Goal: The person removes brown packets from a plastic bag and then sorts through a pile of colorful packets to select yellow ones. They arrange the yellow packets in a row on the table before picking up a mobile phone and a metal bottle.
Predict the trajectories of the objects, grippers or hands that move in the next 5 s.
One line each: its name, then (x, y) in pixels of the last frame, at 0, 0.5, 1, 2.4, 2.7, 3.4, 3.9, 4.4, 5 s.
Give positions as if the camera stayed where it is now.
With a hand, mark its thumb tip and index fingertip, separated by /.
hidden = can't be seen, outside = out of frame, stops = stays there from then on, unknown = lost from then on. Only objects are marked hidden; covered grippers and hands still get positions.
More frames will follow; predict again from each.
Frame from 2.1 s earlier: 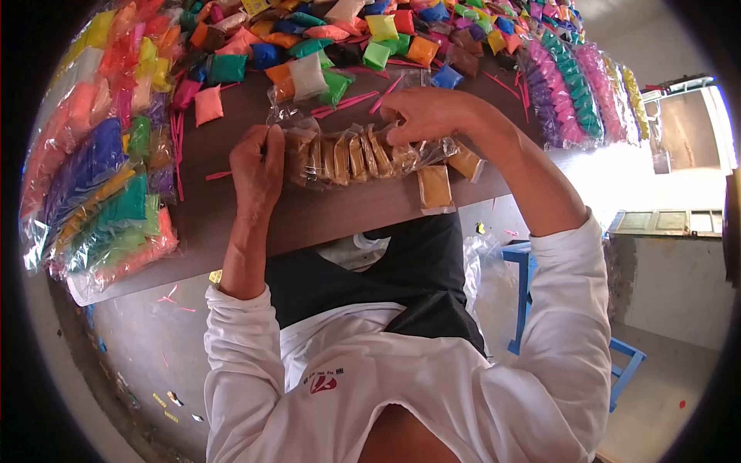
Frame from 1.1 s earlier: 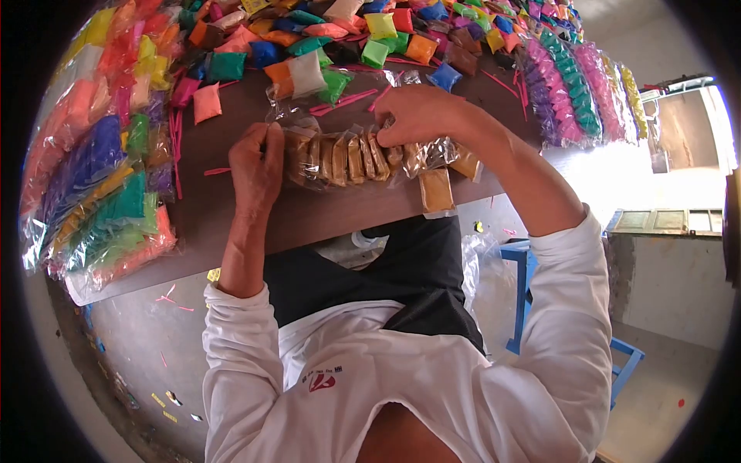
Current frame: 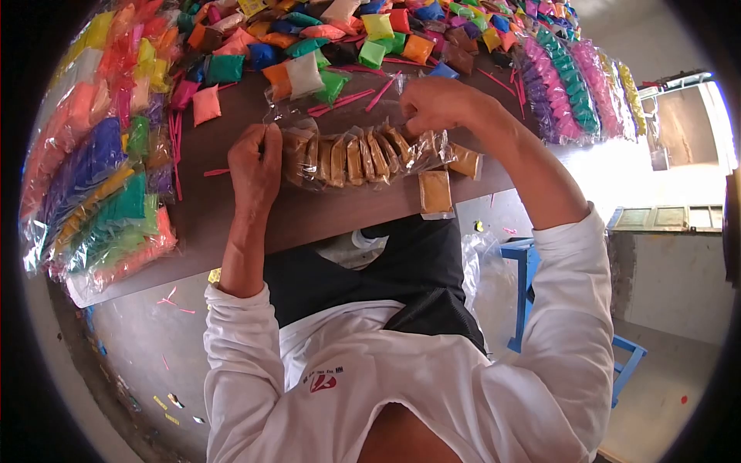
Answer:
brown packet: (464, 161) (464, 161) (464, 161) (487, 144) (472, 111) (417, 111) (421, 152) stops
right hand: (415, 129)/(418, 119) (403, 119)/(420, 123) (410, 118)/(412, 116) (496, 145)/(494, 139) (484, 97)/(481, 79) (410, 79)/(405, 74) (426, 123)/(418, 123) (464, 133)/(476, 130) (439, 233)/(444, 201)

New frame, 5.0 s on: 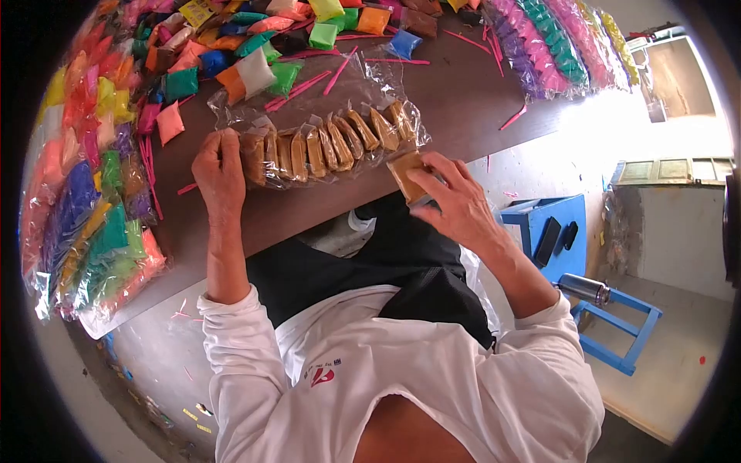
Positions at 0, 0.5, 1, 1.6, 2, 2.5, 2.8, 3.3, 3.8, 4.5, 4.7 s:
clear plastic bag of brown packets: (324, 147) (326, 148) (326, 148) (327, 148) (327, 153) (328, 160) (330, 157) (327, 157) (322, 154) (317, 163) (313, 163)
brown packet: (410, 176) (432, 93) (362, 94) (372, 121) hidden hidden hidden hidden hidden hidden hidden
right hand: (421, 210)/(419, 175) (446, 91)/(454, 58) (357, 82)/(357, 59) (349, 95)/(364, 86) (343, 114)/(364, 103) (386, 187)/(362, 123) (390, 183)/(380, 98) (378, 173)/(381, 118) (336, 185)/(337, 95) (265, 159)/(246, 130) (260, 158)/(247, 141)

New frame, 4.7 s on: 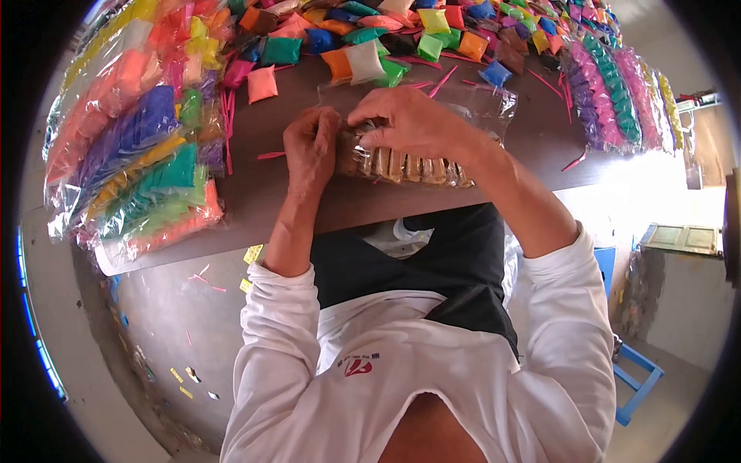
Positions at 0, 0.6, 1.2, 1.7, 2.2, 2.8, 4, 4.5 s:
clear plastic bag of brown packets: (411, 160) (419, 158) (421, 161) (427, 159) (429, 153) (429, 153) (432, 151) (425, 151)
right hand: (366, 141)/(354, 122) (412, 99)/(408, 90) (439, 151)/(435, 113) (485, 178)/(479, 146) (494, 158)/(487, 146) (507, 159)/(501, 151) (506, 155)/(500, 137) (474, 165)/(465, 123)

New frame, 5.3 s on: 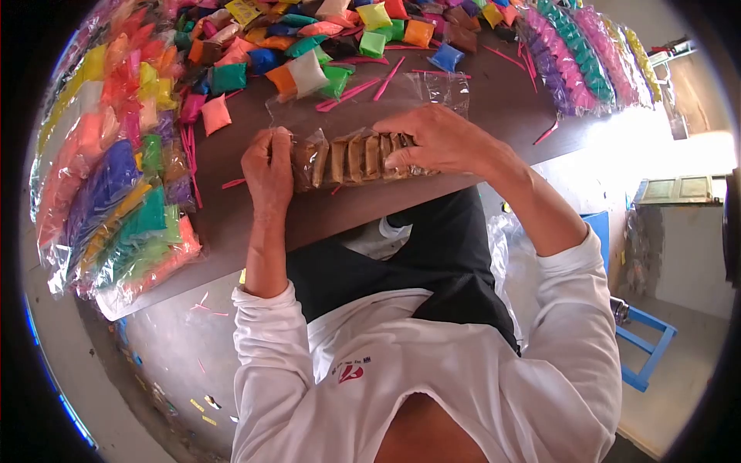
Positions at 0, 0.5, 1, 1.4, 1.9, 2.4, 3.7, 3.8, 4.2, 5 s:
clear plastic bag of brown packets: (377, 155) (374, 156) (368, 162) (395, 152) (398, 153) (400, 154) (382, 156) (382, 156) (390, 153) (393, 146)
left hand: (281, 131)/(286, 143) (282, 132)/(288, 138) (267, 127)/(280, 143) (343, 125)/(334, 129) (341, 134)/(338, 140) (342, 126)/(328, 143) (343, 141)/(334, 140) (345, 145)/(334, 142) (358, 149)/(342, 146) (358, 143)/(341, 146)
right hand: (391, 170)/(379, 125) (353, 170)/(346, 138) (348, 151)/(343, 145) (356, 149)/(351, 142) (450, 82)/(440, 65) (454, 146)/(447, 110) (393, 144)/(389, 128) (393, 142)/(390, 130) (390, 134)/(386, 124) (393, 79)/(392, 58)

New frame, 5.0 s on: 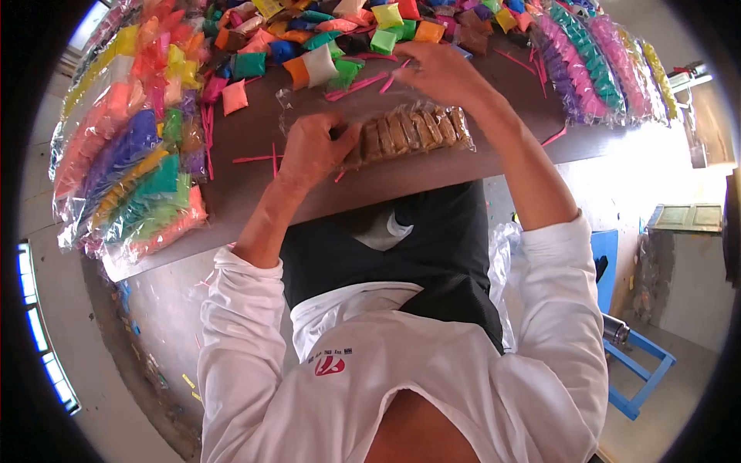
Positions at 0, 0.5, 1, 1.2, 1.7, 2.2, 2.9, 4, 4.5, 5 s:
clear plastic bag of brown packets: (391, 135) (386, 134) (377, 142) (372, 141) (367, 140) (366, 142) (376, 142) stops
left hand: (358, 130)/(343, 132) (357, 129)/(341, 134) (355, 134)/(344, 136) (340, 124)/(331, 122) (268, 108)/(275, 143) (286, 128)/(287, 156) (293, 164)/(283, 185) stops
right hand: (396, 73)/(398, 54) (369, 92)/(368, 87) (388, 127)/(385, 123) (391, 132)/(389, 129) (388, 142)/(373, 132) (380, 154)/(374, 134) (418, 133)/(417, 118) (466, 110)/(468, 118) (465, 116)/(472, 109) (433, 155)/(435, 130)

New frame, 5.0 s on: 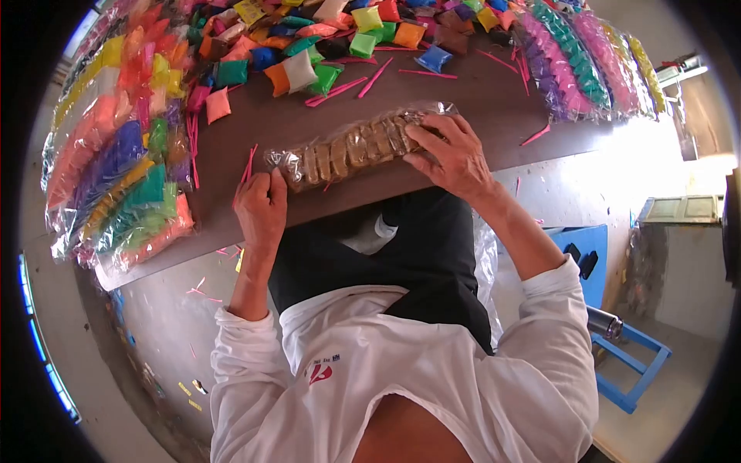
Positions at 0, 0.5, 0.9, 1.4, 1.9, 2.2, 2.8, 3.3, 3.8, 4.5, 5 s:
clear plastic bag of brown packets: (360, 146) (357, 146) (351, 152) (354, 150) (353, 151) (362, 141) (381, 137) (374, 138) (369, 138) (365, 143) (352, 146)
left hand: (277, 171)/(269, 193) (276, 172)/(269, 193) (277, 172)/(268, 193) (274, 171)/(267, 193) (269, 174)/(265, 197) (342, 148)/(330, 161) (363, 148)/(352, 157) (377, 158)/(354, 162) (375, 165)/(356, 163) (369, 165)/(354, 162) (296, 184)/(288, 183)
right hand: (412, 158)/(413, 132) (415, 163)/(421, 126) (368, 180)/(348, 143) (371, 162)/(357, 145) (368, 164)/(354, 146) (370, 167)/(359, 150) (447, 100)/(446, 112) (450, 118)/(452, 110) (446, 128)/(453, 107) (394, 172)/(385, 133) (378, 165)/(369, 138)

